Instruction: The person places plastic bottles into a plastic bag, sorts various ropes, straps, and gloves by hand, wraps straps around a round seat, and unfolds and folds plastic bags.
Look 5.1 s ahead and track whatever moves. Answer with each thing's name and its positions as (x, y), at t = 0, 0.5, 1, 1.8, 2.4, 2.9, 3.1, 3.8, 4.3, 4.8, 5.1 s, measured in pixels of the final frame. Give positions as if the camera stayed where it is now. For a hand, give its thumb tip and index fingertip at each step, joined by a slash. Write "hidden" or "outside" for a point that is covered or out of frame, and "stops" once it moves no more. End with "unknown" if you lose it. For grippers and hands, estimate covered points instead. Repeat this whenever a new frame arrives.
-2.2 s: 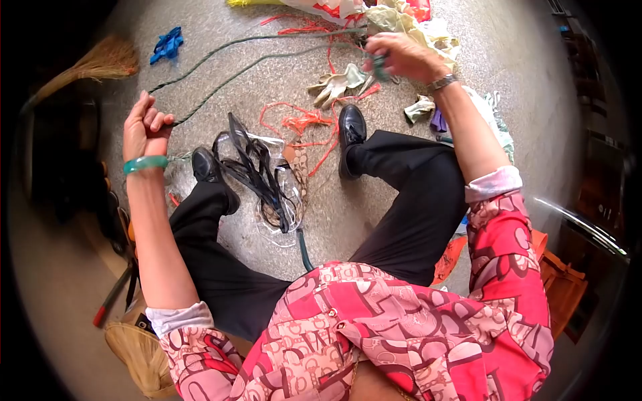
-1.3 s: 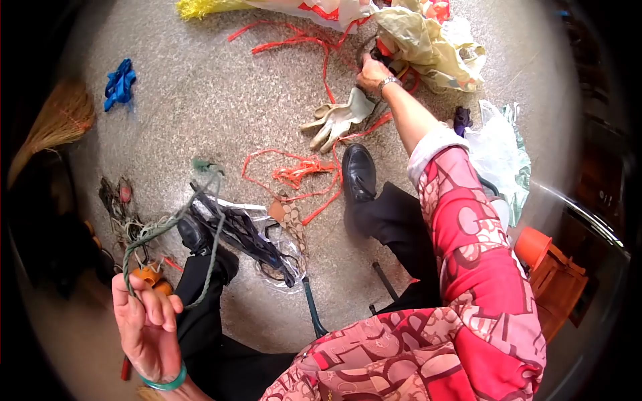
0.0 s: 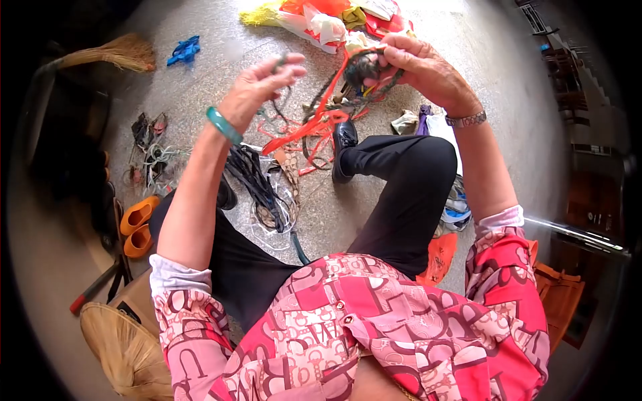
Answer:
green rope with frayed end: (281, 80) (238, 48) (210, 7) (219, 36) (228, 62) (326, 70) (318, 69) (298, 57) (498, 137) (499, 136) (485, 142)
dark knotted rope: (346, 85) (241, 85) (260, 26) (343, 38) (315, 47) (351, 56) (348, 59) (301, 54) (509, 131) (492, 140) (483, 157)
red plastic string: (316, 118) (307, 62) (348, 110) (356, 114) stops
left hand: (292, 75)/(298, 64) (232, 44)/(234, 51) (215, 11)/(227, 12) (293, 53)/(289, 65) (215, 9)/(227, 16) (343, 29)/(356, 43) (344, 22)/(354, 33) (190, 14)/(178, 23) outside/(429, 15) (489, 74)/(484, 78) (467, 86)/(466, 90)
right hand: (387, 50)/(373, 53) (407, 43)/(395, 53) (371, 65)/(378, 69) (431, 31)/(416, 24) (428, 48)/(421, 46) (369, 55)/(359, 22) (349, 68)/(328, 62) (357, 100)/(357, 120) (523, 183)/(516, 184) (487, 188)/(478, 197) (492, 200)/(486, 205)

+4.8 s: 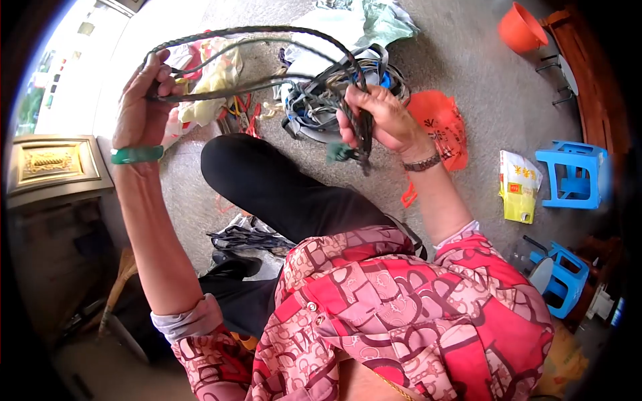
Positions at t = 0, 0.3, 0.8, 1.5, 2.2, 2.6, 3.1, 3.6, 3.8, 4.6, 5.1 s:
green rope with frayed end: (266, 42) (283, 55) (370, 77) (338, 94) (337, 107) (355, 106) (360, 98) (356, 96) (341, 96) hidden hidden
dark knotted rope: (266, 60) (308, 65) (370, 68) (339, 82) (336, 96) (359, 93) (365, 87) (356, 84) (340, 84) hidden hidden
bundle of grey and blue straps: (336, 98) (336, 98) (336, 98) (348, 97) (341, 103) (343, 101) (352, 97) (351, 97) (343, 99) (350, 94) (348, 93)
left hand: (154, 58)/(171, 52) (187, 70)/(193, 72) (300, 93)/(295, 101) (286, 116)/(283, 123) (290, 122)/(270, 126) (294, 122)/(282, 120) (294, 122)/(280, 123) (297, 123)/(282, 126) (295, 120)/(285, 130) (301, 117)/(289, 127) (308, 112)/(300, 114)
right hand: (353, 91)/(357, 115) (400, 70)/(401, 82) (426, 53)/(433, 59) (369, 69)/(379, 41) (380, 68)/(376, 42) (415, 62)/(416, 48) (405, 59)/(408, 49) (396, 63)/(399, 51) (372, 70)/(376, 59) (317, 139)/(299, 130) (335, 102)/(330, 109)

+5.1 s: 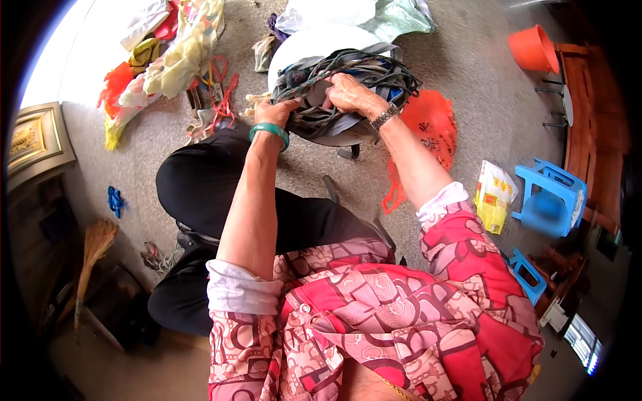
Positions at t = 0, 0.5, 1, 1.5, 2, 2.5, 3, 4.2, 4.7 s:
bundle of grey and blue straps: (346, 85) (353, 83) (342, 87) (338, 81) (334, 82) (330, 81) (340, 71) (321, 101) (321, 101)
left hand: (299, 98)/(290, 98) (299, 96)/(293, 89) (299, 89)/(293, 82) (292, 89)/(286, 85) (292, 91)/(288, 86) (287, 93)/(272, 92) (270, 84)/(268, 78) (110, 135)/(106, 125) (142, 222)/(141, 217)
right hand: (330, 90)/(323, 96) (316, 102)/(307, 104) (358, 66)/(358, 68) (382, 71)/(382, 57) (381, 60)/(377, 57) (373, 58)/(376, 53) (342, 129)/(340, 123) (272, 16)/(270, 22) (182, 74)/(171, 60)

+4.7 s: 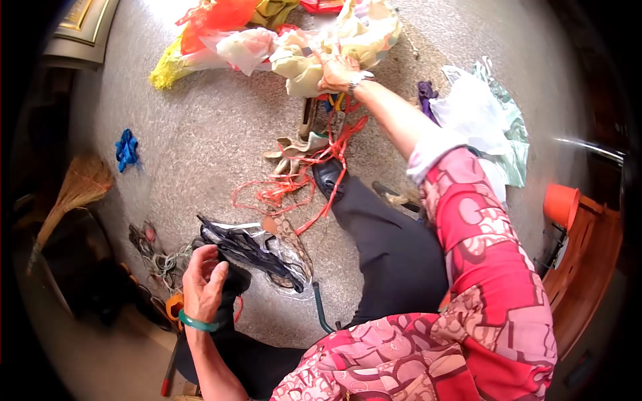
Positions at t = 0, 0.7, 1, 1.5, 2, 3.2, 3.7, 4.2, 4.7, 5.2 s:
cream plastic bag with logo: (331, 48) (212, 214) (216, 280) (232, 303) (220, 238) (309, 215) (216, 279) (268, 270) (228, 272) (230, 252)
left hand: (224, 265)/(215, 249) (168, 291)/(195, 257) (190, 310)/(184, 301) outside/(170, 365) (152, 308)/(147, 298) (227, 234)/(229, 227) (88, 306)/(83, 299) (210, 282)/(208, 272) (155, 313)/(146, 305) (140, 325)/(136, 319)
right hand: (323, 80)/(318, 51) (267, 288)/(254, 282) (265, 306)/(259, 287) (263, 201)/(255, 148) (384, 47)/(367, 62) outside (574, 203)/(523, 259) (292, 256)/(295, 250) (264, 203)/(255, 203) (365, 100)/(367, 90)

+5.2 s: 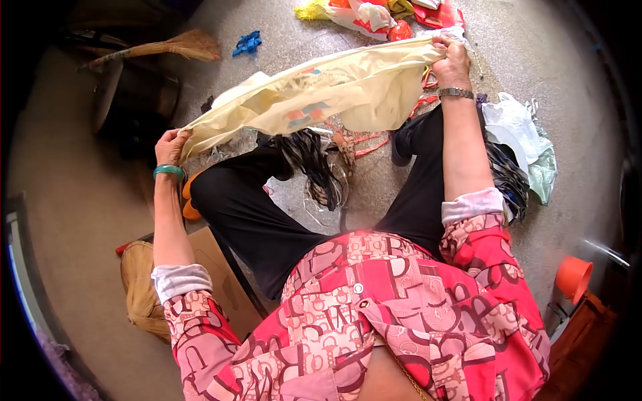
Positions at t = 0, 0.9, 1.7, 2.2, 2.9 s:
cream plastic bag with logo: (321, 95) (319, 96) (333, 110) (343, 110) (344, 113)
left hand: (186, 129)/(184, 127) (192, 112)/(188, 105) (290, 62)/(296, 57) (286, 52)/(290, 54) (319, 55)/(322, 52)
right hand: (440, 35)/(441, 32) (450, 32)/(452, 21) (344, 60)/(340, 55) (356, 48)/(356, 55) (344, 67)/(341, 75)

